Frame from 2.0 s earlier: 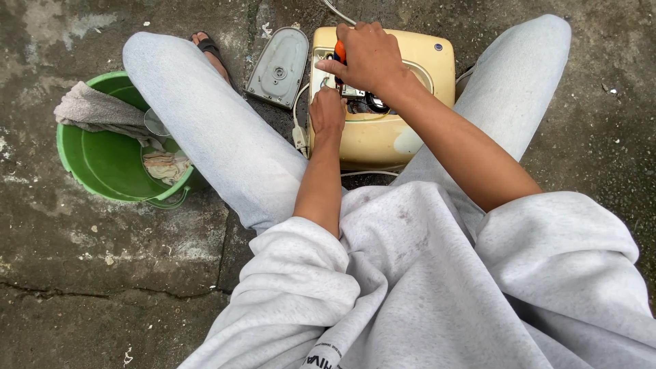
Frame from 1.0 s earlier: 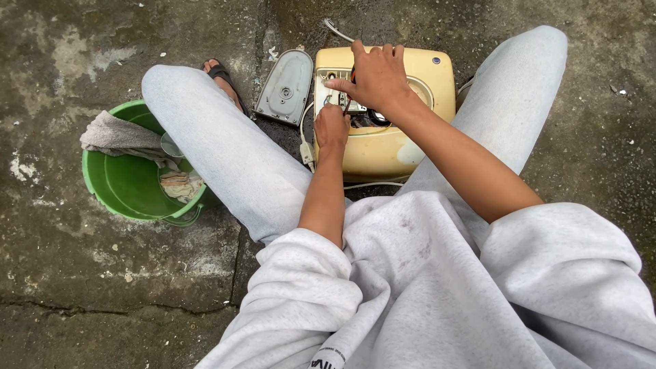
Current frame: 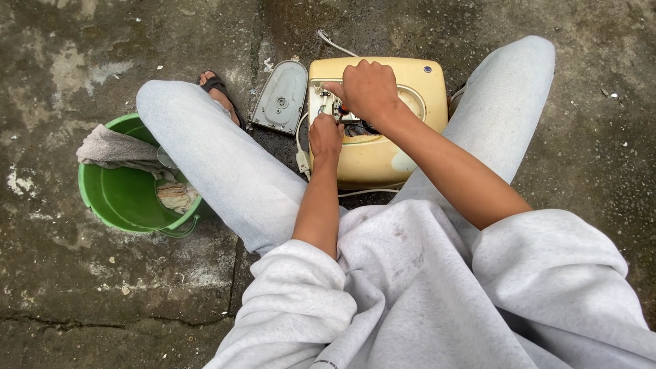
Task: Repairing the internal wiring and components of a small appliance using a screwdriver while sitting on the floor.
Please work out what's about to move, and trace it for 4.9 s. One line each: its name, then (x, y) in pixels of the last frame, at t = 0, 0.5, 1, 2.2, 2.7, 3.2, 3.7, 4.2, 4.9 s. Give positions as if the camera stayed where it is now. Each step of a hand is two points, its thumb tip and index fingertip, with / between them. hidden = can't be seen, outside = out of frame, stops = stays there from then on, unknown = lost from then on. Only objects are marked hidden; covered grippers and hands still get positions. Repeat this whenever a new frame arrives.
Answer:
orange and blue screwdriver: (341, 110) (341, 106) (341, 99) (337, 92) (337, 100) (340, 100) (342, 108) (340, 102) (337, 98)
right hand: (328, 86)/(362, 89) (329, 91)/(354, 86) (347, 95)/(338, 65) (311, 100)/(346, 84) (337, 94)/(340, 66) (341, 95)/(337, 60) (335, 90)/(343, 59) (323, 91)/(343, 58) (346, 98)/(335, 66)

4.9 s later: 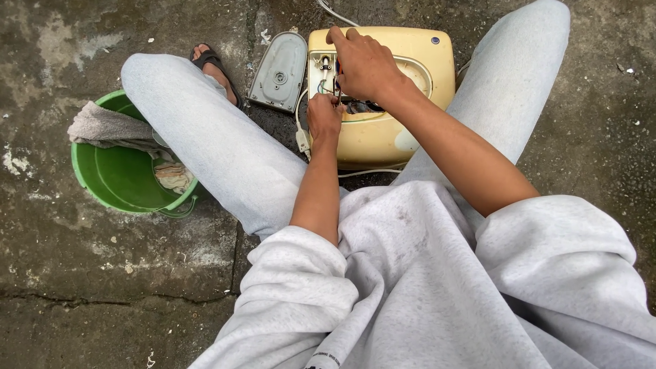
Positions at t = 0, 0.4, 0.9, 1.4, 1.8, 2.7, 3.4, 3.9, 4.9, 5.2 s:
orange and blue screwdriver: (337, 76) (340, 70) (342, 69) (347, 69) (348, 68) (348, 74) (336, 93) (338, 85) (337, 89) (339, 78)
right hand: (347, 76)/(335, 40) (338, 74)/(336, 47) (347, 74)/(337, 40) (362, 73)/(334, 36) (361, 73)/(336, 37) (358, 68)/(354, 57) (309, 93)/(334, 57) (319, 73)/(338, 48) (321, 67)/(341, 32) (320, 84)/(329, 33)

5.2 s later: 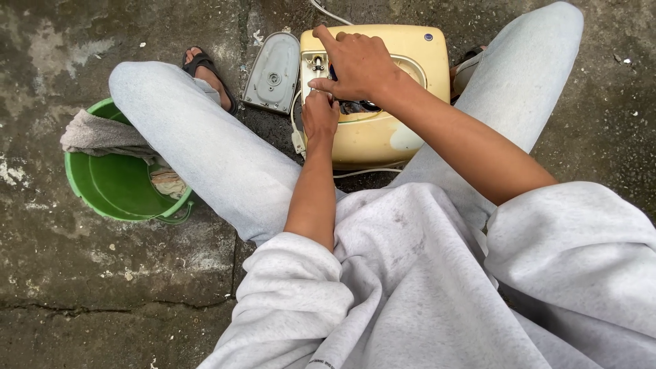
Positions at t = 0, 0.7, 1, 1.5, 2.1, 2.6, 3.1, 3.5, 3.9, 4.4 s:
orange and blue screwdriver: (333, 76) (333, 73) (333, 76) (331, 86) (341, 75) (336, 68) (360, 58) (395, 48) (401, 53) (409, 61)
right hand: (314, 84)/(321, 30) (341, 85)/(320, 33) (317, 64)/(340, 50) (332, 66)/(336, 32) (337, 67)/(338, 40) (335, 69)/(330, 37) (365, 48)/(376, 28) (421, 32)/(444, 27) unknown

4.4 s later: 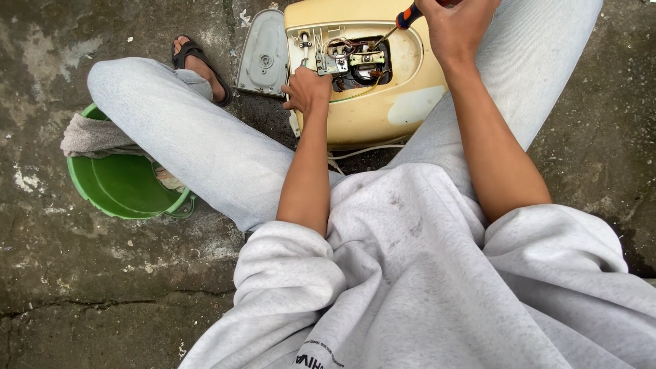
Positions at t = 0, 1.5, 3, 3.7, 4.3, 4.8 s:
orange and blue screwdriver: (404, 19) (377, 59) (371, 62) (383, 52) (400, 52) (395, 55)
brown wiring with metal terminal: (338, 44) (346, 12) (346, 8) hidden hidden hidden
left hand: (326, 79)/(318, 82) (365, 28)/(365, 34) (371, 29)/(371, 34) outside (366, 19)/(364, 19) (363, 15)/(361, 14)
right hand: outside (373, 75)/(385, 75) (364, 71)/(376, 72) (383, 64)/(395, 67) (400, 60)/(406, 68) (397, 62)/(403, 71)

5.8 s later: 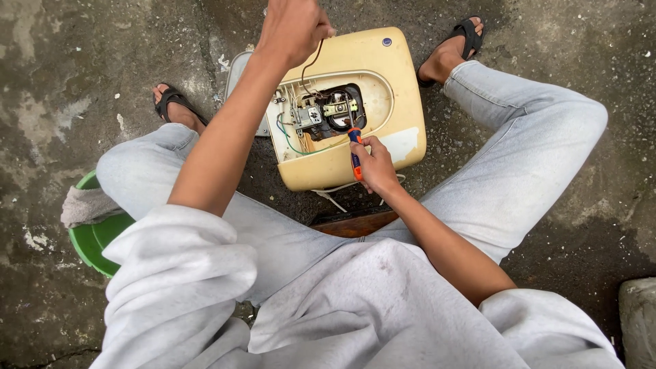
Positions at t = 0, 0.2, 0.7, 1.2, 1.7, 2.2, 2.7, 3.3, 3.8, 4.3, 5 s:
orange and blue screwdriver: (355, 139) (355, 138) (356, 141) (357, 138) (360, 137) (361, 140) (361, 140) (364, 142) (351, 145) (325, 157) (305, 125)
brown wiring with metal terminal: (308, 68) (301, 81) (329, 97) (331, 93) (335, 88) (335, 88) (334, 87) (312, 80) (303, 84) stops
left hand: (329, 33)/(325, 28) (311, 58)/(305, 51) (330, 98)/(322, 93) (330, 94)/(330, 92) (328, 90)/(332, 92) (327, 90)/(329, 93) (328, 92)/(331, 96) (315, 78)/(316, 77) (278, 128)/(279, 114) (297, 112)/(282, 119) (299, 112)/(285, 112)
right hand: (355, 143)/(358, 150) (355, 142)/(358, 150) (357, 149)/(360, 153) (357, 149)/(362, 150) (360, 147)/(362, 150) (361, 149)/(365, 149) (362, 149)/(367, 149) (362, 151)/(369, 147) (356, 158)/(359, 153) (331, 170)/(337, 164) (299, 123)/(319, 132)

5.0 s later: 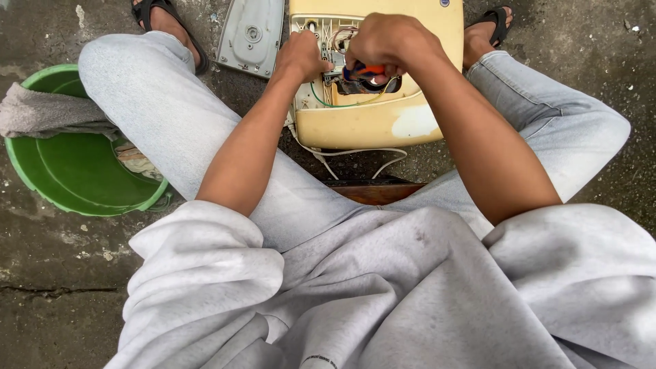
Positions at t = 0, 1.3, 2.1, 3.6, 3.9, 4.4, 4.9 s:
orange and blue screwdriver: (359, 70) (347, 46) (354, 62) (334, 76) stops
left hand: (330, 70)/(315, 66) (334, 61)/(323, 43) (336, 63)/(331, 53) (347, 72)/(340, 60) (347, 71)/(341, 61) (346, 67)/(341, 61) (341, 69)/(342, 60)
right hand: (353, 67)/(372, 81) (351, 46)/(348, 20) (352, 67)/(355, 43) (352, 81)/(330, 46) (333, 77)/(336, 36) (346, 76)/(335, 43) (328, 76)/(324, 29)

